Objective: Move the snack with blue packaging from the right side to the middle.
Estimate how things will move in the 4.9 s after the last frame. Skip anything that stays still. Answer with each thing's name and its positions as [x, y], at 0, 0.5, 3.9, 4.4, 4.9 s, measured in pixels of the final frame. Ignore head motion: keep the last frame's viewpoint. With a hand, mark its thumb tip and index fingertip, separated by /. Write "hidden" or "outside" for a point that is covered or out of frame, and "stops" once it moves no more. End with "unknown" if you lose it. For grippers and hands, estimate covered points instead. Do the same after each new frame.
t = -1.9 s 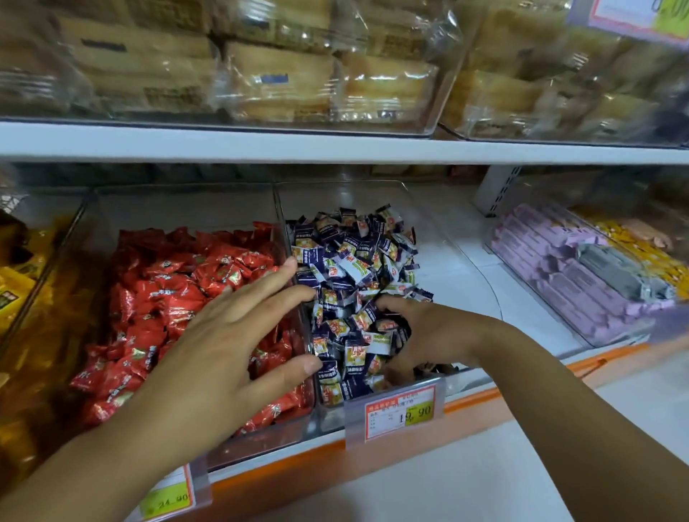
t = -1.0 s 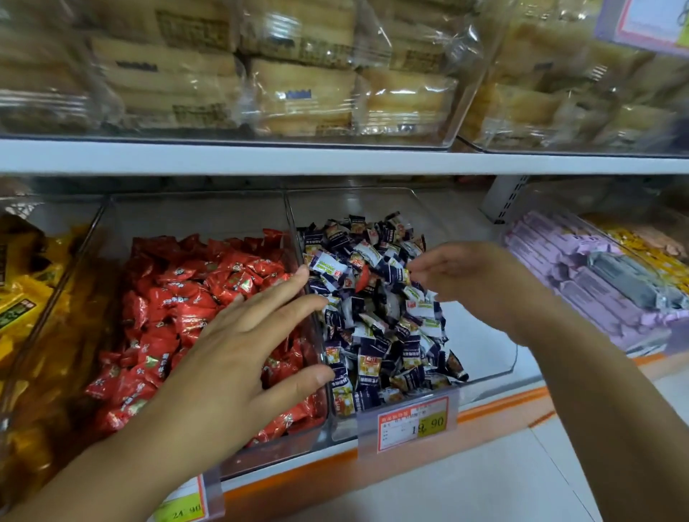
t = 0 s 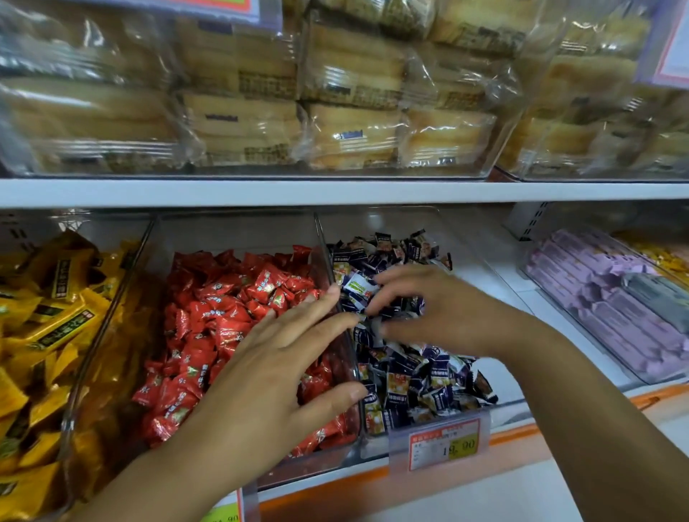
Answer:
blue-wrapped candies: [404, 339] [406, 332] [418, 362] [426, 347] [426, 299]
right hand: [372, 328]/[358, 309] [417, 364]/[395, 320] [403, 424]/[418, 342] [423, 383]/[407, 327] [401, 305]/[401, 266]

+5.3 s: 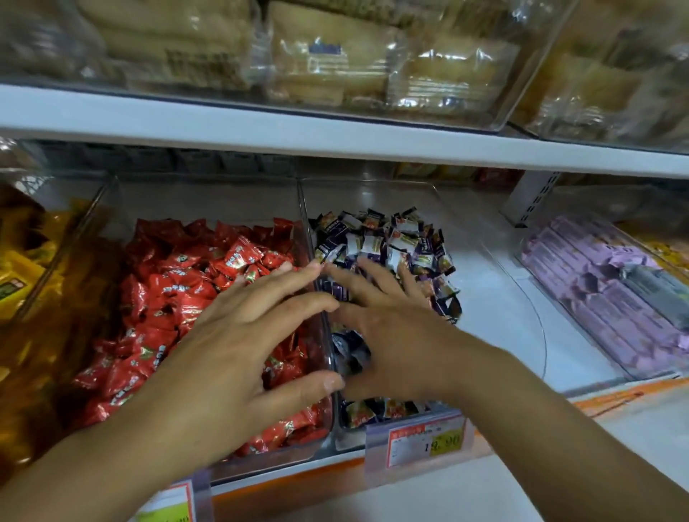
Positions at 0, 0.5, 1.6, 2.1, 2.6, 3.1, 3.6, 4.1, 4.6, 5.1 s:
blue-wrapped candies: [388, 253] [388, 253] [329, 241] [327, 249] [333, 253] [396, 301] [391, 335] stops
red-wrapped candy: hidden hidden hidden hidden hidden hidden hidden [452, 295] [443, 278] [433, 261]
red-wrapped candy: hidden hidden hidden hidden hidden hidden [418, 281] [418, 281] [410, 268] [402, 255]
left hand: [342, 382]/[343, 294] [342, 373]/[353, 296] [346, 367]/[348, 291] [350, 381]/[354, 292] [341, 373]/[347, 290] [344, 383]/[352, 294] [339, 386]/[351, 292] [345, 381]/[356, 293] [343, 381]/[356, 295] [342, 386]/[360, 294]
right hand: [332, 387]/[309, 313] [357, 252]/[344, 245] [318, 268]/[307, 216] [315, 279]/[302, 220] [327, 285]/[307, 243] [365, 322]/[369, 266] [406, 313]/[410, 241] [438, 293]/[423, 253] [387, 289]/[364, 252] [404, 263]/[395, 247]

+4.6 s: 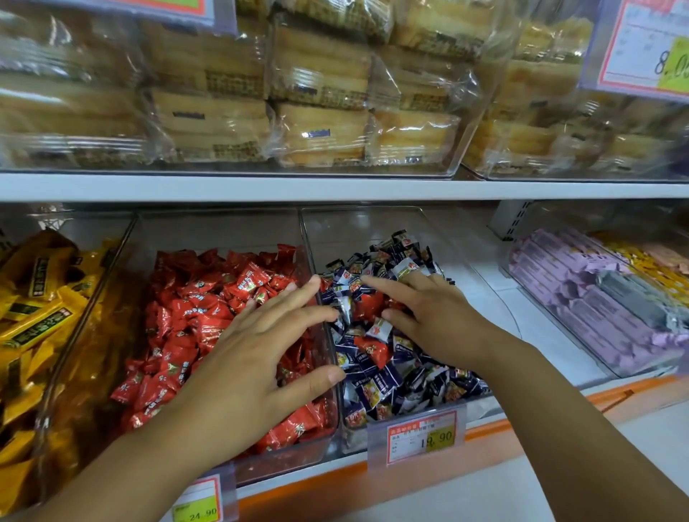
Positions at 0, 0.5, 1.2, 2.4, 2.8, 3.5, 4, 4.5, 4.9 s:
red-wrapped candy: [430, 291] [421, 277] hidden hidden hidden hidden hidden hidden hidden
red-wrapped candy: [374, 351] [374, 351] [374, 351] [387, 256] hidden hidden hidden hidden hidden
red-wrapped candy: [369, 307] [369, 307] [369, 307] [384, 259] hidden hidden hidden hidden hidden
left hand: [344, 379]/[353, 309] [344, 384]/[356, 307] [333, 393]/[343, 304] [337, 399]/[345, 307] [334, 394]/[344, 304] [338, 396]/[346, 307] [335, 400]/[339, 302] [350, 383]/[352, 309] [354, 385]/[353, 311]
right hand: [382, 304]/[360, 272] [395, 279]/[387, 266] [366, 285]/[351, 273] [352, 263]/[356, 245] [336, 270]/[330, 255] [358, 272]/[358, 243] [379, 254]/[368, 244] [354, 284]/[354, 252] [354, 290]/[354, 264]

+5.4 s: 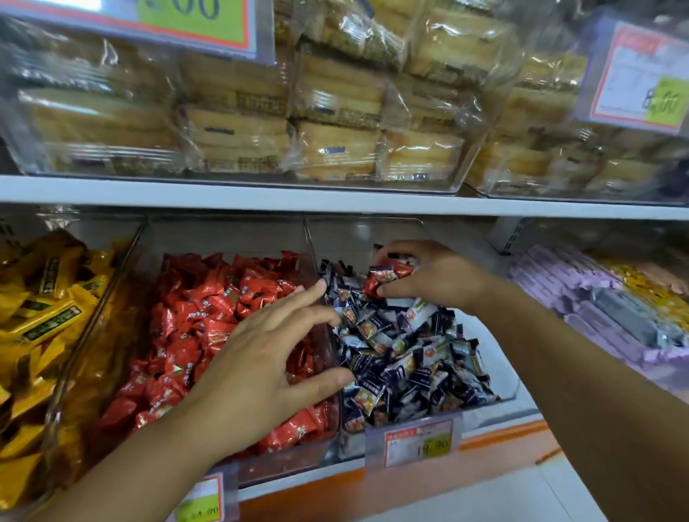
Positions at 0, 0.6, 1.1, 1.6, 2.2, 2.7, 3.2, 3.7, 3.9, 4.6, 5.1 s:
bunch of red-wrapped candies: [382, 278] [377, 316] [377, 316] [369, 315] [395, 301] [359, 268] hidden hidden hidden hidden hidden
red-wrapped candy: hidden hidden hidden hidden hidden hidden hidden [422, 275] [402, 296] [400, 280] hidden
left hand: [353, 389]/[355, 318] [353, 393]/[356, 315] [357, 390]/[358, 317] [353, 392]/[357, 318] [341, 394]/[350, 311] [350, 382]/[347, 295] [339, 394]/[344, 298] [339, 410]/[351, 309] stops
right hand: [371, 290]/[368, 262] [398, 336]/[390, 286] [390, 305]/[374, 285] [359, 320]/[349, 300] [376, 304]/[361, 292] [348, 262]/[340, 250] [340, 283]/[329, 274] [419, 284]/[401, 274] [397, 304]/[382, 290] [391, 288]/[380, 276] [446, 314]/[424, 310]

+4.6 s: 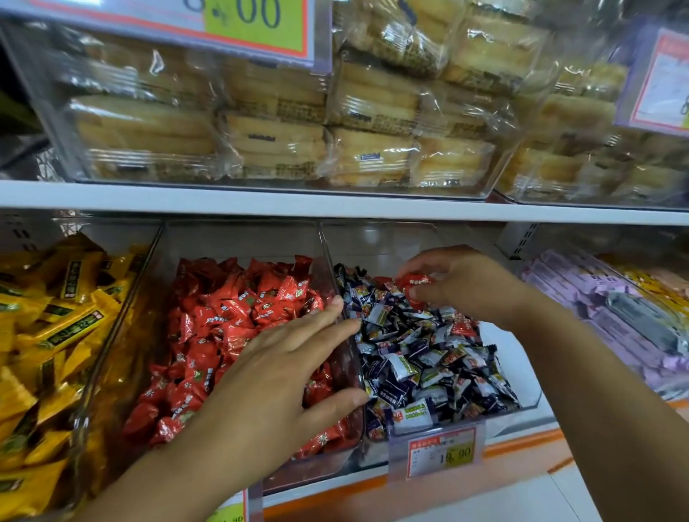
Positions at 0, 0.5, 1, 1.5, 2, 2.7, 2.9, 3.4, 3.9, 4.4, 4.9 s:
red-wrapped candy: [464, 328] [464, 328] [445, 287] hidden hidden hidden hidden hidden hidden hidden hidden
red-wrapped candy: hidden [406, 284] [406, 284] [384, 279] [395, 277] [450, 297] [454, 288] [408, 262] hidden hidden hidden
red-wrapped candy: hidden hidden hidden hidden hidden [393, 322] [393, 322] [367, 265] hidden hidden hidden
red-wrapped candy: hidden hidden hidden hidden hidden [382, 286] [382, 286] [382, 286] [382, 286] [382, 283] [289, 310]
right hand: [405, 291]/[395, 279] [460, 316]/[438, 313] [435, 299]/[437, 286] [386, 277]/[375, 277] [382, 289]/[374, 281] [415, 304]/[396, 292] [420, 294]/[400, 280] [377, 257]/[360, 251] [397, 279]/[383, 270] [392, 281]/[395, 276] [365, 245]/[357, 235]

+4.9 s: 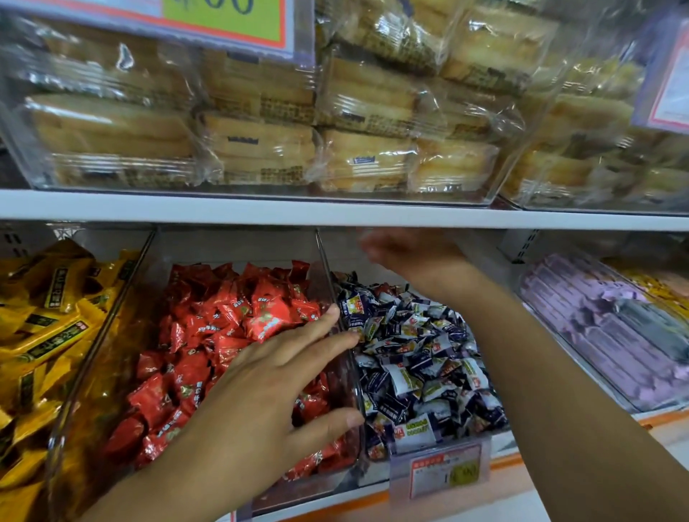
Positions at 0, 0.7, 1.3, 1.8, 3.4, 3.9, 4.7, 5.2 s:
red-wrapped candy: hidden hidden hidden hidden [389, 292] [391, 287] [396, 279] [337, 258]
left hand: [366, 442]/[372, 332] [366, 446]/[372, 332] [367, 443]/[372, 332] [364, 441]/[370, 330] [357, 412]/[364, 334] [364, 417]/[364, 319] [367, 433]/[367, 328] [361, 446]/[367, 331]
right hand: [364, 251]/[356, 241] [404, 301]/[379, 290] [390, 294]/[373, 293] [412, 303]/[402, 290] [387, 294]/[384, 275] [409, 292]/[394, 291] [380, 302]/[369, 281] [363, 266]/[350, 232]

